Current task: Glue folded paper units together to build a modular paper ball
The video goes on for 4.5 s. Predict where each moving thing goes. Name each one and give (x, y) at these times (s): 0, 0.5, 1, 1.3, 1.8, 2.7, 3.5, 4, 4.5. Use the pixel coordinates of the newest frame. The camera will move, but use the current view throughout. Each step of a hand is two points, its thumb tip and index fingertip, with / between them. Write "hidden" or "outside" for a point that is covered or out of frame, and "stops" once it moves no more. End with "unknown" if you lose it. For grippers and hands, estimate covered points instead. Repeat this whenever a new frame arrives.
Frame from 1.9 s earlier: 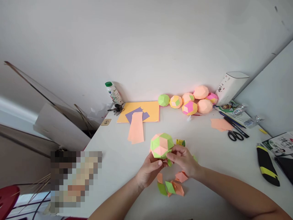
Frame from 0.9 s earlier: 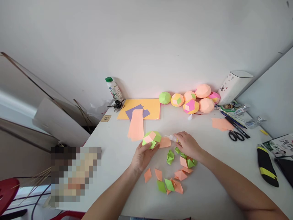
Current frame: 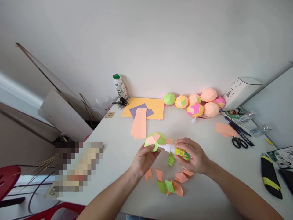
partly built green and peach paper ball: (155, 141) (154, 141) (155, 141) (155, 141) (156, 142) (152, 139) (156, 141) (163, 146) (161, 144)
small glue bottle with yellow-green label: (178, 151) (176, 149) (175, 148) (175, 146) (175, 150) (179, 139) stops
folded peach paper unit: hidden hidden hidden hidden hidden hidden (178, 154) (170, 156) (171, 156)
left hand: (155, 144)/(155, 137) (154, 144)/(154, 138) (154, 143)/(155, 137) (154, 144)/(155, 138) (156, 144)/(157, 141) (151, 141)/(150, 139) (155, 145)/(155, 142) (161, 152)/(163, 147) (159, 150)/(161, 146)
right hand: (177, 154)/(174, 147) (175, 153)/(172, 146) (175, 151)/(172, 145) (176, 149)/(173, 142) (175, 154)/(171, 146) (180, 142)/(176, 135) (183, 155)/(186, 160) (176, 155)/(173, 163) (174, 155)/(169, 161)

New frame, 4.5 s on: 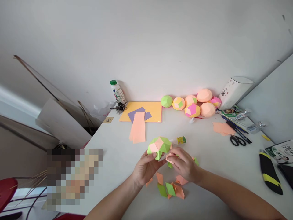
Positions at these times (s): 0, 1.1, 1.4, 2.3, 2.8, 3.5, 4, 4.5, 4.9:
partly built green and peach paper ball: (159, 147) (156, 145) (157, 146) (151, 141) stops
small glue bottle with yellow-green label: (179, 140) (179, 140) (179, 140) (176, 141) (179, 137) (176, 148) (177, 149) (177, 148) (178, 144)
folded peach paper unit: (169, 158) (165, 154) (165, 154) (159, 146) stops
left hand: (158, 152)/(159, 148) (156, 150)/(156, 147) (158, 151)/(158, 145) (151, 145)/(151, 144) stops
right hand: (173, 156)/(168, 163) (170, 161)/(165, 159) (170, 162)/(165, 158) (181, 144)/(173, 138) (181, 142)/(178, 134) (177, 152)/(173, 146) (177, 152)/(173, 146) (177, 152)/(172, 145) (179, 148)/(175, 142)

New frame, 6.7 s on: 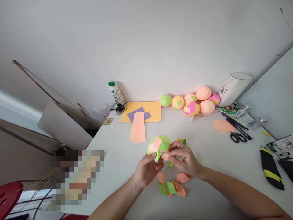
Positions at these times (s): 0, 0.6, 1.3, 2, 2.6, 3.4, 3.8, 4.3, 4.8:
partly built green and peach paper ball: (159, 147) (164, 151) (178, 182) (170, 190) (173, 190) (172, 191) (171, 189) stops
folded peach paper unit: (165, 156) (180, 153) (177, 167) (172, 164) (175, 173) (175, 175) stops
left hand: (157, 152)/(159, 152) (163, 160)/(167, 156) (173, 179)/(173, 151) (166, 192)/(166, 190) (166, 186)/(165, 188) (166, 187)/(164, 188) (166, 186)/(165, 186) (166, 185)/(165, 185) (167, 188)/(169, 187)
right hand: (170, 156)/(167, 159) (182, 148)/(184, 154) (175, 162)/(176, 165) (172, 163)/(173, 162) (175, 174)/(173, 172) (174, 178)/(173, 176) (174, 178)/(173, 175) (174, 177)/(173, 175) (172, 182)/(170, 178)

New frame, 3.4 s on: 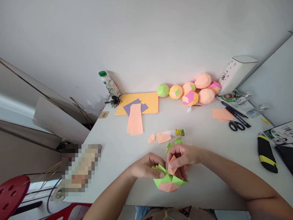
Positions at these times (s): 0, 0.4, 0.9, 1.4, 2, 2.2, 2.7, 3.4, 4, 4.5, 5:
partly built green and peach paper ball: (169, 180) (169, 178) (168, 178) (167, 178) (166, 174) (167, 175) (165, 167) (167, 162) stops
folded peach paper unit: (172, 165) (172, 164) (172, 163) (171, 165) (170, 163) (170, 164) (165, 157) (162, 150) stops
left hand: (163, 177)/(161, 177) (164, 175)/(162, 175) (164, 175)/(162, 174) (164, 177)/(167, 176) (165, 171)/(166, 171) (165, 173)/(166, 172) (161, 164)/(163, 163) (163, 152)/(164, 158) (161, 152)/(161, 156) (160, 153)/(161, 158) (162, 153)/(159, 160)
right hand: (171, 168)/(170, 166) (171, 168)/(170, 165) (171, 167)/(170, 165) (170, 172)/(167, 168) (169, 172)/(166, 163) (168, 172)/(166, 163) (169, 153)/(168, 152) (170, 155)/(175, 157) stops

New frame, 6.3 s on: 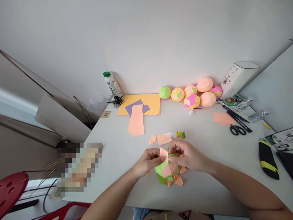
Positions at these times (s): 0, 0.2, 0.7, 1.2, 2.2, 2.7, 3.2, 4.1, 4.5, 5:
partly built green and peach paper ball: (168, 167) (167, 168) (165, 167) (165, 169) (164, 153) (163, 149) (163, 154) (163, 149) (162, 148) (160, 153)
folded peach paper unit: (163, 155) (163, 155) (162, 155) (162, 157) (167, 146) (171, 144) (173, 154) hidden hidden hidden
left hand: (165, 157)/(164, 162) (165, 158)/(165, 162) (162, 151)/(158, 163) (165, 156)/(159, 165) (149, 139)/(159, 140) (157, 143)/(164, 140) (156, 147)/(162, 138) (155, 141)/(171, 142) (157, 148)/(162, 136) (155, 140)/(168, 143)
right hand: (169, 159)/(171, 156) (168, 160)/(170, 155) (168, 160)/(172, 161) (167, 165)/(171, 163) (168, 150)/(170, 153) (168, 147)/(164, 147) (168, 163)/(164, 159) (165, 166)/(170, 164) (164, 163)/(168, 160) (169, 168)/(160, 162)

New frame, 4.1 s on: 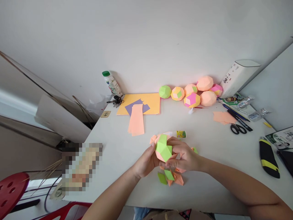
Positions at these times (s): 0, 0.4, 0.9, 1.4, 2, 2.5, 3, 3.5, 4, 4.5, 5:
partly built green and peach paper ball: (163, 149) (162, 148) (161, 152) (153, 142) (153, 141) (155, 148) stops
small glue bottle with yellow-green label: (178, 134) (178, 134) (178, 134) (178, 134) (179, 126) (181, 144) (180, 145) (179, 140) (175, 144) (179, 130) (177, 136)
left hand: (155, 140)/(171, 141) (158, 147)/(163, 136) (155, 140)/(169, 142) (146, 134)/(156, 136) (149, 135)/(158, 138) (152, 141)/(157, 136) (154, 142)/(159, 137) (153, 140)/(162, 139) (152, 139)/(162, 140) stops
right hand: (166, 166)/(171, 164) (165, 162)/(169, 160) (170, 167)/(161, 161) (177, 134)/(174, 131) (179, 131)/(179, 123) (182, 147)/(182, 139) (179, 148)/(179, 141) (180, 139)/(177, 135) (176, 141)/(172, 138) (182, 127)/(180, 127) (179, 135)/(177, 133)

